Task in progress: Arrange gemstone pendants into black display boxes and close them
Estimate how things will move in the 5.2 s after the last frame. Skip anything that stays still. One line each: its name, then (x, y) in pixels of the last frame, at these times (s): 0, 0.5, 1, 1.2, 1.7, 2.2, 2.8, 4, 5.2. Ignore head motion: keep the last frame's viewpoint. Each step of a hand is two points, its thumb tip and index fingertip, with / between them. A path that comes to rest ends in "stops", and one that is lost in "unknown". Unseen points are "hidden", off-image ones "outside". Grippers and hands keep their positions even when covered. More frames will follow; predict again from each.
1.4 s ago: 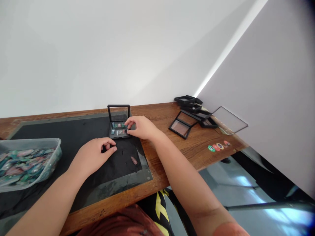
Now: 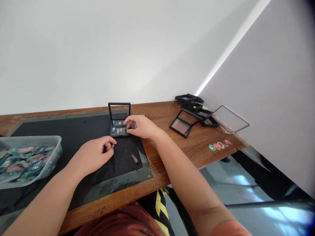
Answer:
small pinkish-brown pendant: (112, 146) (112, 145) (112, 147) (111, 146) (113, 152) stops
left hand: (113, 149)/(114, 146) (115, 148)/(112, 146) (112, 150)/(112, 147) (112, 149)/(112, 146) (115, 149)/(111, 146) (115, 148)/(114, 143) (115, 150)/(112, 143) (116, 147)/(110, 152) (108, 135)/(103, 140)
right hand: (129, 131)/(125, 126) (129, 132)/(124, 126) (129, 130)/(126, 123) (130, 124)/(129, 120) (132, 110)/(133, 111) (129, 105)/(126, 111) (127, 105)/(128, 116) (121, 135)/(126, 128) (122, 137)/(126, 126)

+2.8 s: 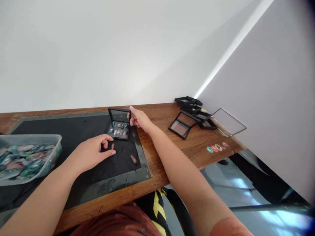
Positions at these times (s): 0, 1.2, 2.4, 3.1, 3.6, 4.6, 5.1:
black display box filled with colorful pieces: (119, 127) (117, 128) (118, 129) (116, 127) (110, 127) (107, 141) (113, 137)
left hand: (115, 150)/(112, 143) (115, 147)/(109, 152) (108, 135)/(103, 140) (115, 137)/(92, 116) (114, 140)/(88, 108) (123, 160)/(65, 119) (126, 158)/(71, 119)
right hand: (128, 105)/(128, 117) (121, 135)/(126, 129) (121, 137)/(125, 127) (122, 141)/(117, 113) (119, 140)/(112, 106) (124, 162)/(115, 98) (131, 152)/(121, 92)

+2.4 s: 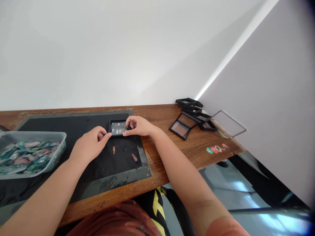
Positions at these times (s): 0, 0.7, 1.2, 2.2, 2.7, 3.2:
black display box filled with colorful pieces: (120, 128) (118, 126) (113, 126) (111, 139) (117, 136) (114, 132)
left hand: (110, 134)/(105, 138) (117, 136)/(95, 115) (116, 139)/(93, 107) (126, 156)/(76, 116) (128, 155)/(80, 116) (127, 148)/(77, 115)
right hand: (123, 136)/(127, 126) (124, 140)/(119, 113) (121, 139)/(116, 106) (127, 158)/(119, 98) (134, 149)/(126, 92) (135, 133)/(121, 93)

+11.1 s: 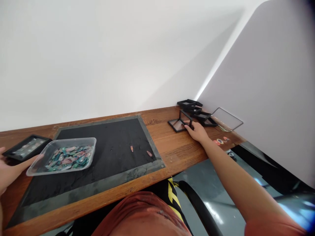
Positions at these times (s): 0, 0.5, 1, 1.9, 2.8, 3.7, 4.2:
empty black hinged display box: (180, 122) (172, 126) (135, 124) (138, 128) stops
right hand: (185, 125)/(183, 122) (179, 123)/(176, 123) (138, 118)/(136, 117) (141, 116)/(140, 125) (139, 121)/(139, 124) (138, 124)/(137, 125) (137, 125)/(137, 126)

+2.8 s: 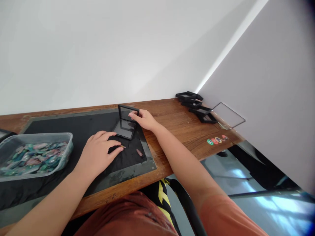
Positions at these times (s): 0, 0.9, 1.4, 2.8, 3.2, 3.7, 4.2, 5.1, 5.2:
left hand: (121, 147)/(121, 145) (122, 154)/(130, 146) (124, 152)/(128, 147) (28, 157)/(35, 150) (55, 153)/(55, 155) (47, 150)/(49, 148) (15, 145)/(27, 137) unknown
right hand: (129, 114)/(130, 118) (128, 117)/(128, 118) (127, 118)/(128, 120) (128, 119)/(127, 121) stops

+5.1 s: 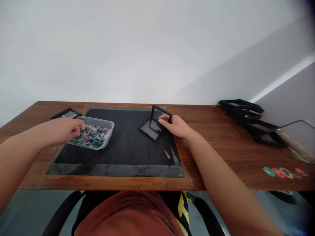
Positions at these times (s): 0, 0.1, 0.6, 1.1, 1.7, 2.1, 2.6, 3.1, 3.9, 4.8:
pale translucent pendant: hidden hidden hidden (85, 119) (103, 133) (108, 140) (110, 151) (82, 136) (91, 138) (127, 145)

